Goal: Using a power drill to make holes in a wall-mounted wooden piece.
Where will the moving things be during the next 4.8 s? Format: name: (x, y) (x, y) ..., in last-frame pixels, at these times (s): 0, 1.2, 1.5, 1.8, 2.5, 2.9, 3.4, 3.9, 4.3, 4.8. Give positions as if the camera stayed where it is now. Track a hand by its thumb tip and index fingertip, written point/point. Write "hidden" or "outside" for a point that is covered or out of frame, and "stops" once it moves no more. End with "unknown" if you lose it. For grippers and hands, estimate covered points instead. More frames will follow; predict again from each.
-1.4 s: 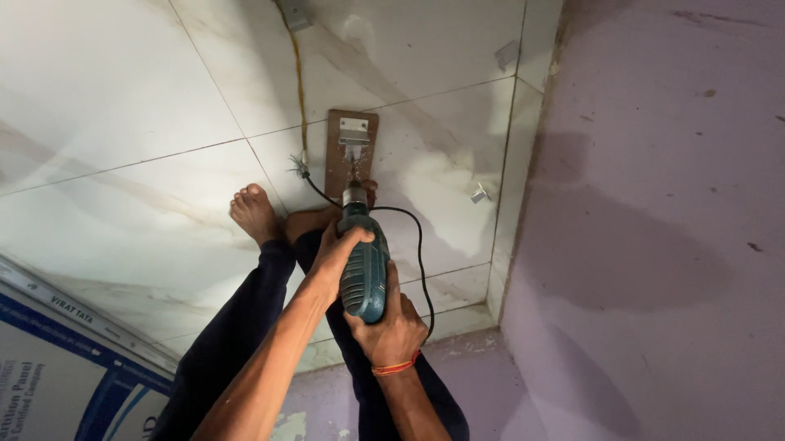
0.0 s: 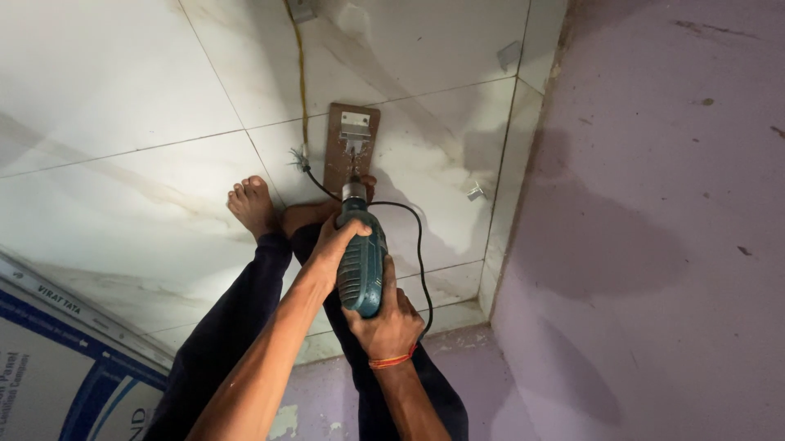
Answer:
teal power drill: (362, 255) (360, 256) (363, 257) (365, 256) (364, 255) (372, 254) (375, 252) (377, 252) (378, 249) (390, 255)
left hand: (366, 229)/(365, 221) (363, 228)/(366, 225) (366, 229)/(366, 222) (366, 228)/(368, 223) (364, 228)/(371, 225) (370, 225)/(374, 221) (372, 223)/(380, 223) (361, 220)/(388, 222) (356, 216)/(396, 216) (390, 226)/(395, 223)
right hand: (346, 300)/(392, 256) (346, 301)/(392, 255) (344, 299)/(394, 256) (348, 296)/(395, 255) (357, 311)/(394, 255) (368, 308)/(401, 251) (374, 305)/(405, 248) (385, 302)/(397, 243) (397, 280)/(392, 233) (376, 319)/(427, 249)

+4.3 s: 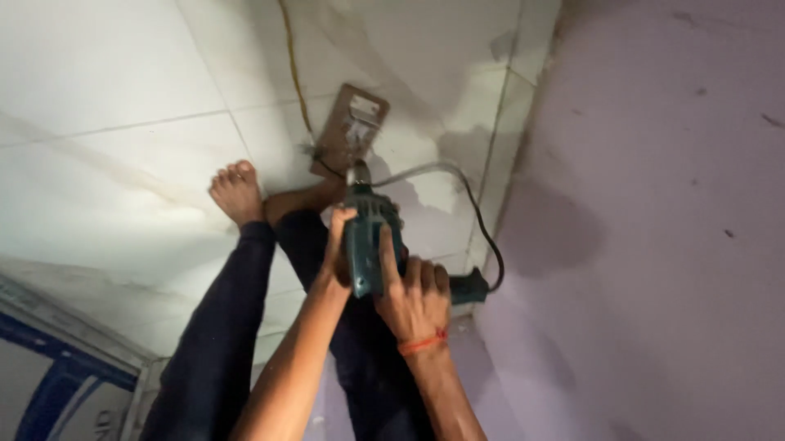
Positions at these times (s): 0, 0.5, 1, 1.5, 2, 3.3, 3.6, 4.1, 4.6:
teal power drill: (373, 243) (385, 249) (385, 255) (395, 257) (389, 257) (397, 262) (382, 270) (379, 271) (385, 260)
small metal angle bracket: (357, 132) (357, 132) (357, 132) (357, 132) (357, 132) (360, 124) (368, 120) (366, 139) (366, 139)
left hand: (350, 209)/(390, 209) (384, 219)/(389, 216) (383, 223)/(385, 216) (393, 215)/(395, 219) (375, 218)/(394, 220) (398, 218)/(399, 215) (369, 174)/(379, 184) (377, 188)/(380, 189) (379, 186)/(379, 189)
right hand: (393, 274)/(388, 226) (372, 314)/(422, 242) (386, 290)/(386, 278) (405, 308)/(428, 273) (405, 295)/(420, 247) (397, 323)/(433, 259) (399, 335)/(421, 273) (393, 332)/(414, 272) (398, 317)/(416, 262)

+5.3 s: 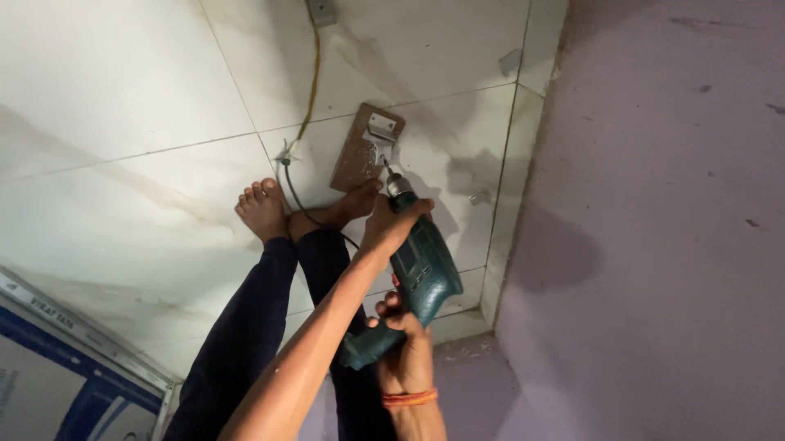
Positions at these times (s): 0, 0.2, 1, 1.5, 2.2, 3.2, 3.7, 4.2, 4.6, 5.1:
teal power drill: (421, 263) (416, 261) (396, 257) (384, 250) (391, 240) (384, 237) (385, 236) (382, 249) (387, 248) (412, 264)
small metal angle bracket: (381, 149) (393, 144) (382, 140) (382, 140) (382, 140) (382, 140) (382, 140) (382, 140) (382, 140) (394, 140)
left hand: (429, 203)/(402, 206) (432, 209)/(398, 201) (411, 194)/(409, 206) (393, 185)/(393, 195) (394, 181)/(398, 191) (374, 178)/(399, 203) (374, 177)/(400, 198) (380, 159)/(393, 198) (381, 159)/(394, 190) (423, 201)/(383, 184)
right hand: (389, 320)/(395, 278) (378, 312)/(388, 273) (442, 279)/(373, 258) (425, 266)/(357, 260) (355, 281)/(351, 279) (367, 295)/(374, 295) (368, 298)/(373, 290) (369, 314)/(381, 298) (374, 308)/(381, 296) (384, 310)/(385, 293)

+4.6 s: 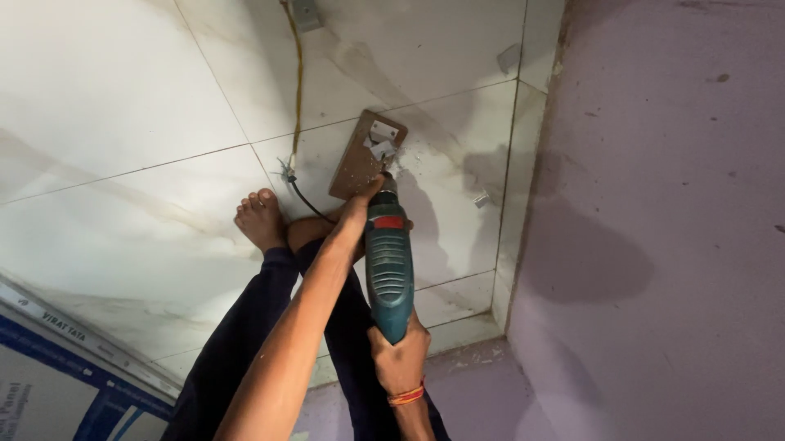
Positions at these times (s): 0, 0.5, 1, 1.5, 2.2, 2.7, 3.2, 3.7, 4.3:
teal power drill: (389, 263) (415, 278) (410, 286) (408, 287) (399, 273) (403, 272) (394, 250) (400, 245) (389, 245)
small metal angle bracket: (380, 148) (390, 154) (420, 165) stops
left hand: (379, 174)/(394, 203) (425, 213)/(385, 198) (421, 225)/(390, 201) (418, 225)/(385, 203) (429, 248)/(395, 203) (435, 243)/(404, 225) (400, 203)/(407, 223) (406, 204)/(411, 229) (391, 204)/(406, 228)
right hand: (377, 325)/(385, 313) (386, 328)/(387, 310) (400, 328)/(396, 311) (411, 322)/(407, 306) (369, 288)/(372, 274) (368, 292)/(372, 277) (378, 304)/(385, 282) (376, 296)/(389, 285) (375, 300)/(388, 288)

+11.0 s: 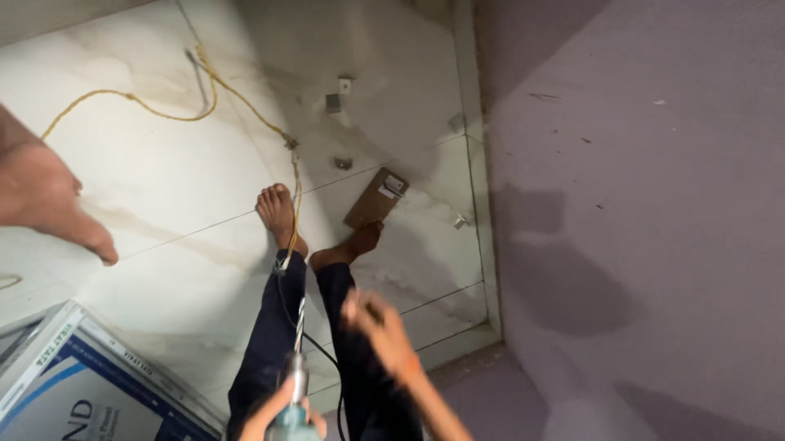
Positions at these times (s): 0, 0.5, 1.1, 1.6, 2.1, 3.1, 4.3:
teal power drill: hidden (382, 301) (413, 274) (420, 268) (423, 268) (414, 261) (410, 256)
small metal angle bracket: (456, 123) (456, 123) (456, 123) (456, 123) (466, 155) (420, 180) (414, 180)
right hand: (355, 305)/(349, 301) (370, 343)/(402, 314) (415, 302)/(434, 274) (421, 291)/(443, 268) (421, 293)/(442, 270) (409, 286)/(431, 263) (409, 283)/(428, 259)

